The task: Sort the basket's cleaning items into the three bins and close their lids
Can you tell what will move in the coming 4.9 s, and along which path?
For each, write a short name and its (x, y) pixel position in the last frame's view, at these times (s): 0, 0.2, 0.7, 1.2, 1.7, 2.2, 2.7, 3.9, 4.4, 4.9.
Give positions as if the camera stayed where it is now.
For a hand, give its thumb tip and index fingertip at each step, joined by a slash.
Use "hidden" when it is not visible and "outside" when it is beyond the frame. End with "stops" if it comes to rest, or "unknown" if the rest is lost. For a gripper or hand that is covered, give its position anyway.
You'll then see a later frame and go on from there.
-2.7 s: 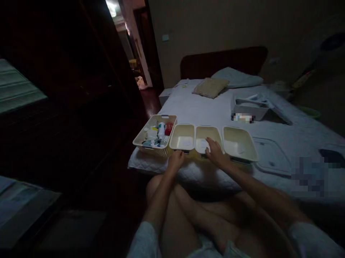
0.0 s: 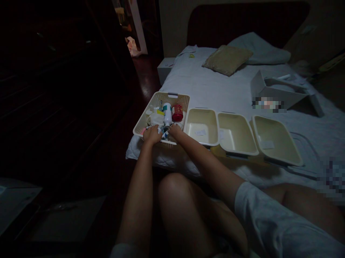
clear pump bottle: hidden hidden hidden (173, 114) (202, 120) (249, 138) (253, 146) (254, 150) stops
left hand: (161, 132)/(158, 127) (159, 132)/(158, 126) (155, 130)/(154, 122) (156, 131)/(155, 123) (187, 121)/(185, 118) (251, 152)/(236, 139) (249, 156)/(243, 150) (259, 166)/(244, 151) (249, 163)/(243, 151) (250, 165)/(242, 152)
right hand: (170, 134)/(169, 132) (170, 132)/(169, 131) (170, 125)/(167, 120) (171, 121)/(173, 110) (205, 119)/(206, 113) (258, 136)/(249, 130) (269, 150)/(254, 141) (261, 154)/(257, 145) (269, 149)/(257, 142) (264, 151)/(254, 145)

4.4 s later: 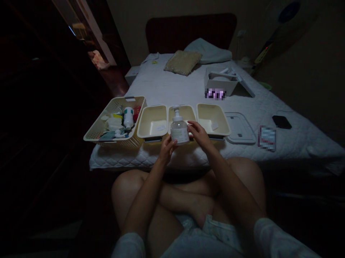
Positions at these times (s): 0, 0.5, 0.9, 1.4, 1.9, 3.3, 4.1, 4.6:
left hand: (176, 140)/(177, 133) (178, 142)/(177, 134) (178, 141)/(176, 133) (184, 146)/(171, 133) (181, 145)/(169, 133) (172, 141)/(174, 131) (180, 146)/(174, 135) (175, 142)/(174, 133)
right hand: (187, 125)/(186, 123) (182, 128)/(182, 126) (182, 129)/(184, 125) (175, 135)/(184, 126) (175, 134)/(181, 126) (179, 131)/(180, 125) (174, 137)/(181, 126) (186, 123)/(183, 125)

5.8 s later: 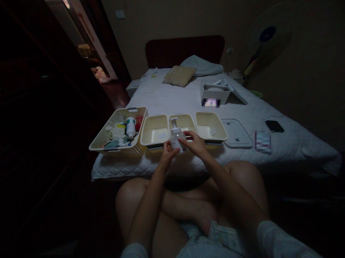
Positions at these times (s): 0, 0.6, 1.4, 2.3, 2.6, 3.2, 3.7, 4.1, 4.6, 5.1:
clear pump bottle: (177, 138) (176, 140) (181, 140) (181, 139) (179, 138) (181, 137) (178, 141) (178, 142) (186, 139) (192, 140)
left hand: (179, 148)/(173, 141) (173, 146)/(173, 141) (184, 152)/(174, 141) (177, 146)/(176, 143) (174, 145)/(175, 142) (176, 146)/(176, 142) (178, 146)/(176, 142) (181, 147)/(175, 144) (181, 148)/(178, 142) (191, 149)/(187, 144)
right hand: (179, 139)/(182, 135) (183, 136)/(184, 133) (179, 141)/(184, 134) (188, 132)/(185, 132) (186, 138)/(185, 136) (183, 141)/(186, 136) (184, 137)/(185, 135) (180, 141)/(183, 136) (186, 138)/(188, 133) (192, 141)/(195, 134)

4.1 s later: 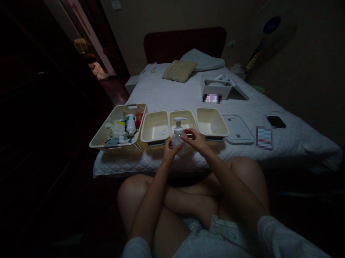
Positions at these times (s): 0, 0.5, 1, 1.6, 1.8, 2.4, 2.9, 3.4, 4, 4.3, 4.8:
clear pump bottle: (179, 138) (187, 135) (192, 136) (219, 118) (219, 120) (210, 126) (211, 130) (212, 128) (210, 129) stops
left hand: (182, 144)/(175, 140) (182, 145)/(179, 138) (192, 146)/(188, 140) (213, 137)/(213, 133) (215, 137)/(211, 139) (216, 139)/(211, 142) (215, 141)/(209, 142) (215, 141)/(208, 142) (186, 131)/(187, 130) (146, 138)/(147, 136) (116, 142)/(117, 138)
right hand: (181, 137)/(184, 133) (187, 135)/(189, 129) (193, 137)/(196, 130) (219, 117)/(222, 114) (219, 118)/(221, 117) (210, 131)/(214, 127) (209, 134)/(212, 132) (211, 132)/(215, 130) (199, 124)/(199, 122) (172, 128)/(172, 125) (141, 131)/(141, 129)

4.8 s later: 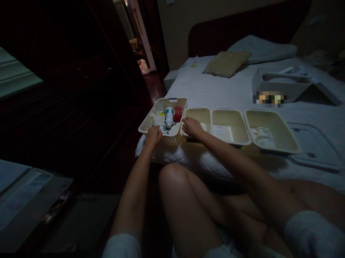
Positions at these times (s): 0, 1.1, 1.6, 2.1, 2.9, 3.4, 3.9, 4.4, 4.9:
white bottle with teal label: (169, 117) (169, 117) (169, 114) (169, 114) (170, 114) (174, 109) (183, 112) (194, 110) (222, 114)
left hand: (160, 131)/(161, 128) (159, 124)/(157, 121) (159, 124)/(157, 122) (159, 124)/(158, 122) (158, 123)/(156, 122) (163, 121)/(158, 115) (183, 121)/(179, 109) (199, 120)/(187, 110) (233, 127)/(221, 118)
right hand: (184, 125)/(183, 123) (166, 120)/(168, 118) (164, 120)/(171, 117) (165, 120)/(171, 117) (172, 117)/(171, 113) (180, 110)/(177, 108) (195, 113)/(186, 116) (215, 107)/(201, 101) (233, 110)/(227, 105)

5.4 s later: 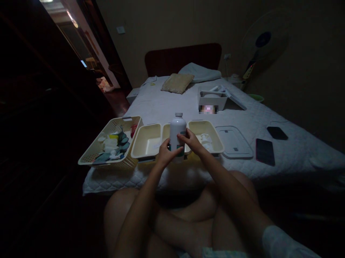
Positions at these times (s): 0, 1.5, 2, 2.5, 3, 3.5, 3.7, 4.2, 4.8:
white bottle with teal label: (178, 137) (174, 141) (170, 147) (173, 146) (172, 144) (170, 147) (168, 147) (168, 148) (171, 149)
left hand: (182, 148)/(176, 140) (167, 151)/(173, 146) (163, 156)/(174, 153) (166, 155)/(176, 153) (173, 159)/(172, 151) (170, 160)/(170, 152) (167, 158)/(169, 152) (164, 158)/(170, 155) (167, 160)/(171, 155)
right hand: (177, 135)/(179, 132) (180, 134)/(177, 131) (171, 140)/(169, 138) (172, 140)/(172, 138) (167, 143)/(176, 133) (167, 142)/(172, 136) (171, 140)/(173, 136) (169, 140)/(171, 137) (170, 143)/(172, 138)

